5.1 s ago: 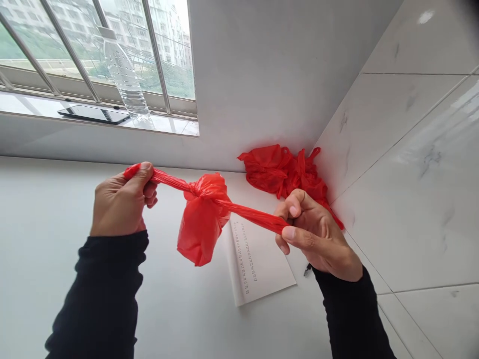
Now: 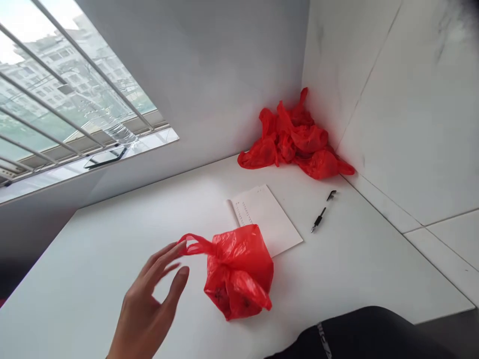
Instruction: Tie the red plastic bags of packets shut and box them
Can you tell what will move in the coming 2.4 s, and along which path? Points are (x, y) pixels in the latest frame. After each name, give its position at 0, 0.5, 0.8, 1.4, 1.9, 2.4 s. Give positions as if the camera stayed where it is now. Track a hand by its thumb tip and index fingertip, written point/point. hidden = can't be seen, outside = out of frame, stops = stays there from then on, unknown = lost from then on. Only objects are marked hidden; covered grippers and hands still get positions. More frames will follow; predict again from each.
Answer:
red plastic bag of packets: (239, 271) (232, 284) (231, 310) (216, 316) (203, 319) (202, 323)
left hand: (180, 274)/(184, 252) (220, 300)/(222, 286) (185, 308)/(190, 303) (178, 309)/(180, 307) (153, 323)/(158, 312) (166, 354)/(167, 347)

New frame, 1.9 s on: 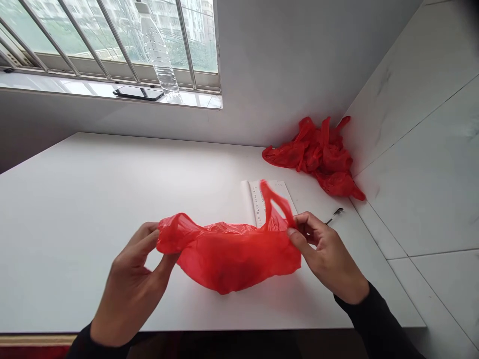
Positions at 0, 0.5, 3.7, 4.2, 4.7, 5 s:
red plastic bag of packets: (234, 255) (227, 260) (223, 278) (221, 282) (218, 286) (217, 288)
left hand: (187, 243)/(188, 238) (200, 269)/(195, 267) unknown
right hand: (286, 232)/(286, 233) (258, 267)/(247, 273) (250, 251)/(244, 248) (246, 262)/(244, 254) (245, 253)/(240, 258) (229, 256)/(225, 243)

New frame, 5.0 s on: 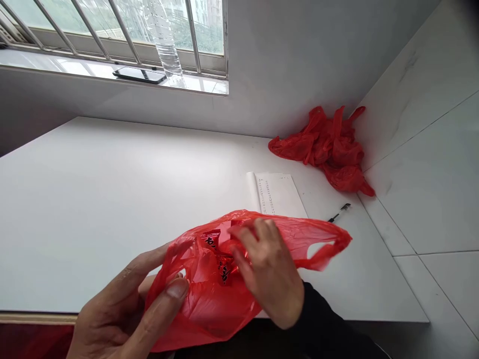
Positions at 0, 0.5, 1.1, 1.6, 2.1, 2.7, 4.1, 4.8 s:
red plastic bag of packets: (223, 277) (217, 275) (215, 274) (215, 273) (218, 272) (222, 270) (227, 272) (231, 272)
left hand: (185, 281)/(175, 247) (180, 276)/(172, 238) (174, 288)/(168, 249) (179, 287)/(176, 246) (176, 287)/(174, 247) (188, 282)/(179, 239) (190, 286)/(185, 247) unknown
right hand: (234, 246)/(230, 233) (232, 255)/(233, 255) (232, 249)/(231, 248) (212, 242)/(210, 243) (232, 226)/(230, 236) (242, 256)/(236, 239) (263, 269)/(245, 246) (331, 256)/(332, 241)

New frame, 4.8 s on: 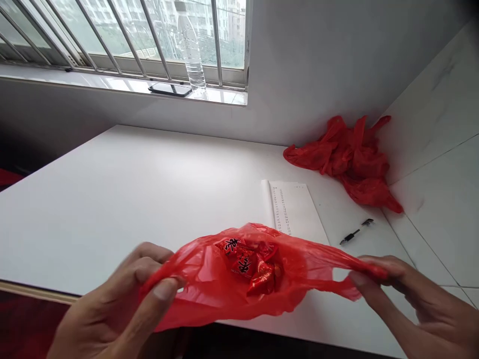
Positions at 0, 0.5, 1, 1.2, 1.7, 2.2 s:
red plastic bag of packets: (245, 274) (279, 313) (276, 309) (265, 300) (260, 312) (257, 314)

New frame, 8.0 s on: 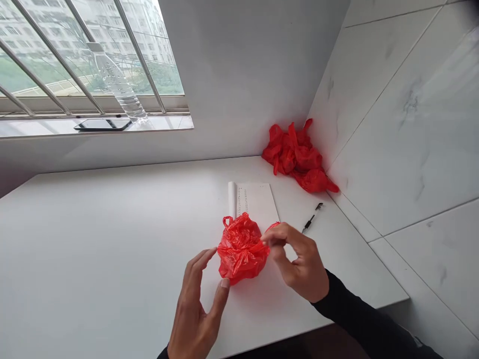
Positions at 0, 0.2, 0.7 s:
red plastic bag of packets: (242, 249) (243, 250) (243, 262)
left hand: (224, 276)/(217, 250) (235, 277)/(238, 261) (223, 289)/(233, 284)
right hand: (273, 245)/(260, 243) (276, 233)/(264, 223) (251, 258)/(246, 258)

